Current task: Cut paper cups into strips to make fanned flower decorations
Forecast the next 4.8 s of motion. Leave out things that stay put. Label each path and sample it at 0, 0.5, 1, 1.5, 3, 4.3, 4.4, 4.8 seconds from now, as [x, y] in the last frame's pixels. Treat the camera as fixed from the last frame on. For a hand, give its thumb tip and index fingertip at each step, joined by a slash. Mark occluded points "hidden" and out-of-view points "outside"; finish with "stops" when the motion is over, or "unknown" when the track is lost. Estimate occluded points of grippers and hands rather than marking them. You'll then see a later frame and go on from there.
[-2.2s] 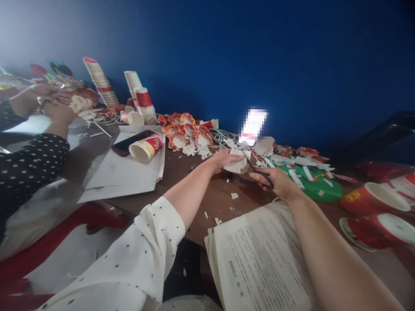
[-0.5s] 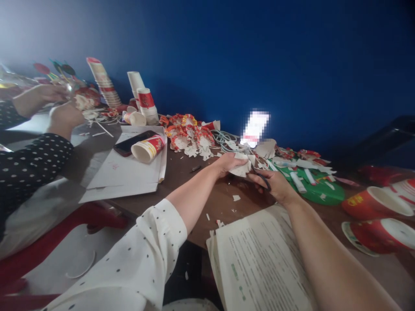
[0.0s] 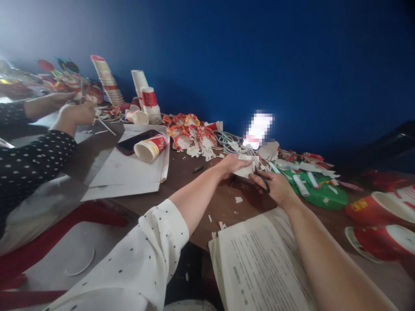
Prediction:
white paper cup piece: [246, 166] [246, 164] [247, 164] [246, 164] [262, 155] [249, 146] stops
black-handled scissors: [257, 174] [258, 173] [257, 173] [255, 172] [278, 165] [258, 171] stops
left hand: [255, 162]/[254, 161] [256, 161]/[254, 161] [254, 161]/[252, 161] [254, 160]/[252, 160] [266, 166]/[260, 164] [250, 154]/[246, 159] stops
right hand: [248, 176]/[253, 183] [248, 172]/[254, 185] [247, 172]/[255, 186] [245, 171]/[252, 184] [263, 164]/[266, 164] [250, 169]/[254, 182] stops

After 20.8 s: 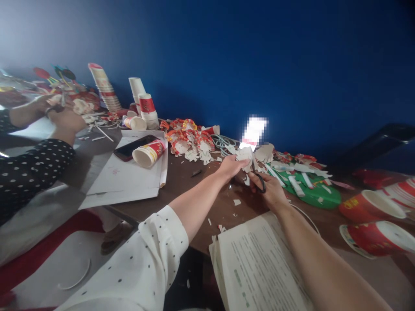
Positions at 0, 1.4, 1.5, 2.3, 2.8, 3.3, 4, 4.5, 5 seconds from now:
right hand: [248, 172]/[252, 185] [248, 172]/[251, 185] [248, 172]/[251, 184] [249, 172]/[253, 187] [245, 171]/[249, 180] [243, 177]/[253, 159] [243, 179]/[250, 161] [246, 173]/[247, 180] [249, 171]/[251, 183]

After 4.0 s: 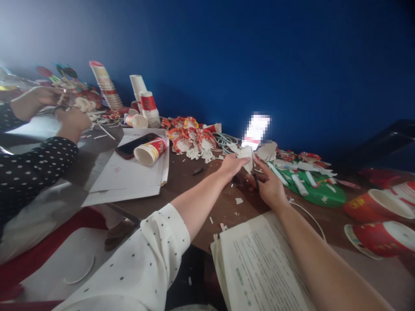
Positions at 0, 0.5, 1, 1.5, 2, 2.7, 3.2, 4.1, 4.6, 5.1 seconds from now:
white paper cup piece: [246, 156] [248, 156] [250, 158] [250, 158] [250, 158] [250, 157] [249, 157] [252, 150] stops
right hand: [245, 177]/[252, 160] [248, 171]/[250, 178] [251, 169]/[253, 181] [252, 169]/[253, 182] [252, 169]/[253, 181] [251, 169]/[252, 181] [251, 169]/[254, 181] [253, 170]/[253, 179] [251, 170]/[249, 177] [250, 172]/[254, 181]

